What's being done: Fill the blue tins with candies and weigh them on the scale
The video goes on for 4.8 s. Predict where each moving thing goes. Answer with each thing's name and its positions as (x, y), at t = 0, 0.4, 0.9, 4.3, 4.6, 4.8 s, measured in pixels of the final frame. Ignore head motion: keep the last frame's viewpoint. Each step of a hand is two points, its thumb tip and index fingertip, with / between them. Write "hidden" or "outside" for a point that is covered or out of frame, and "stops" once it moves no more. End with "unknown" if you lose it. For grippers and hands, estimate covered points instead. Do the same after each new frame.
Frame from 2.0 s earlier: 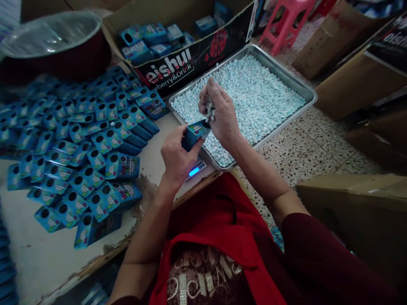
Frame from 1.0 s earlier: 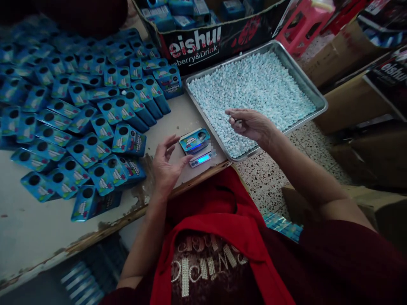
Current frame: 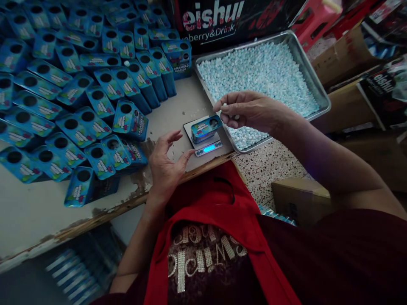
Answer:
blue candy tin: (206, 129) (206, 129) (224, 102) hidden hidden hidden
left hand: (194, 149)/(179, 131) (206, 141)/(186, 124) (222, 117)/(220, 113) unknown
right hand: (214, 108)/(219, 104) (219, 99)/(227, 103) (239, 90)/(234, 102) (226, 110)/(225, 107) (232, 125)/(221, 105) (224, 117)/(216, 107)

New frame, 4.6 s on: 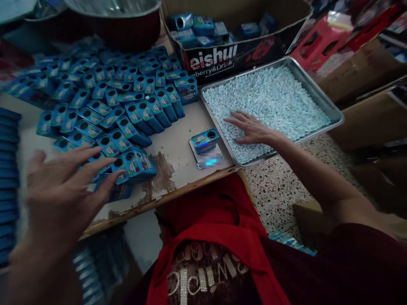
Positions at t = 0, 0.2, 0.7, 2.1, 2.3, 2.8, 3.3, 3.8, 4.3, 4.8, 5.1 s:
left hand: (121, 171)/(113, 163) (155, 165)/(154, 159) (183, 163)/(182, 152) (179, 169)/(176, 159) (179, 172)/(177, 162) (178, 185)/(178, 175) (171, 187)/(170, 179) (162, 191)/(162, 184) (169, 187)/(170, 180) (175, 171)/(173, 164) (179, 172)/(179, 165)
right hand: (235, 140)/(224, 122) (227, 133)/(220, 124) (259, 94)/(252, 110) (263, 80)/(262, 84) (254, 109)/(256, 108) (211, 126)/(218, 122) (208, 138)/(210, 135) (214, 137)/(209, 135) (212, 138)/(220, 131) (209, 138)/(213, 129) (219, 135)/(218, 125)

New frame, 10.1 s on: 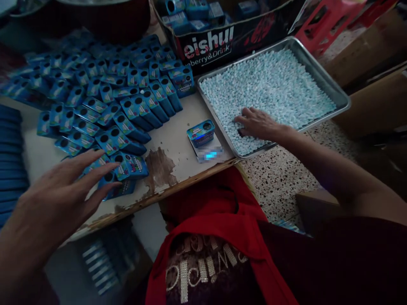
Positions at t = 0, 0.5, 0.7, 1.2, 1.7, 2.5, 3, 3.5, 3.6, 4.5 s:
blue candy tin: (201, 133) (201, 133) (201, 133) (203, 131) (205, 121) (197, 119) (199, 117) (60, 120) (33, 110) outside
left hand: (118, 183)/(117, 163) (143, 174)/(151, 160) (142, 177)/(151, 166) (208, 137)/(200, 128) (205, 129)/(211, 121) (196, 129)/(205, 120) (204, 121)/(196, 112) (31, 157)/(41, 144) (13, 154)/(33, 146) (88, 148)/(80, 146)
right hand: (240, 130)/(234, 122) (242, 111)/(247, 111) (243, 128)/(246, 124) (230, 111)/(229, 111) (225, 112)/(227, 115) (218, 125)/(210, 113) (226, 116)/(218, 100) (47, 119)/(38, 105) (15, 107)/(10, 91) outside

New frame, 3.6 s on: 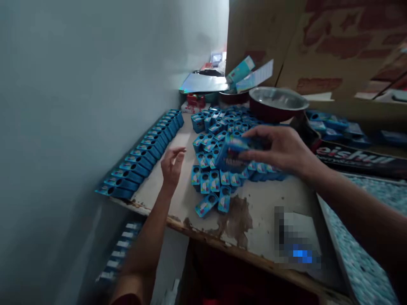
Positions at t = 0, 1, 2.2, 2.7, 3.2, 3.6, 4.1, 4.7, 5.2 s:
blue candy tin: (234, 153) (181, 110) hidden hidden hidden hidden hidden hidden hidden
blue candy tin: hidden hidden (221, 115) (271, 201) (261, 205) (308, 226) (314, 232) stops
blue candy tin: hidden hidden (216, 111) (267, 191) (255, 190) stops
left hand: (189, 155)/(191, 151) (193, 159)/(190, 155) (191, 155)/(188, 156) (180, 153)/(175, 152) (174, 213)/(173, 198) (180, 221)/(185, 211) (244, 246)/(252, 247) (234, 244)/(239, 246) (273, 244)/(270, 225)
right hand: (237, 153)/(238, 144) (179, 107)/(177, 107) (228, 125)/(222, 101) (274, 206)/(268, 184) (265, 206)/(255, 195) (305, 228)/(299, 213) (299, 191)/(298, 191) (318, 189)/(317, 188) (331, 236)/(326, 226)

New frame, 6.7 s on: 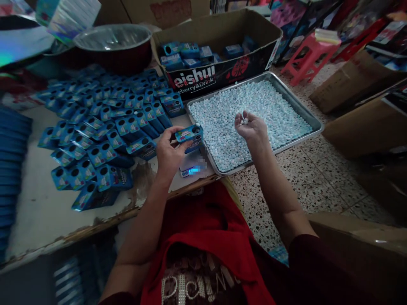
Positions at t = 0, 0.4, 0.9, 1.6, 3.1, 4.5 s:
blue candy tin: (189, 136) (179, 150) (180, 151) (180, 151) (180, 151) (29, 220)
handful of pale candies: (244, 119) (224, 132) (222, 134) (205, 134) hidden hidden
left hand: (191, 141)/(184, 131) (182, 154)/(168, 140) (156, 167)/(148, 157) (170, 166)/(155, 152) (173, 164)/(161, 152) (45, 222)/(9, 215)
right hand: (239, 109)/(246, 112) (217, 118)/(218, 124) (215, 128)/(213, 126) (191, 127)/(194, 129) (178, 135)/(183, 133) (145, 162)/(136, 162)

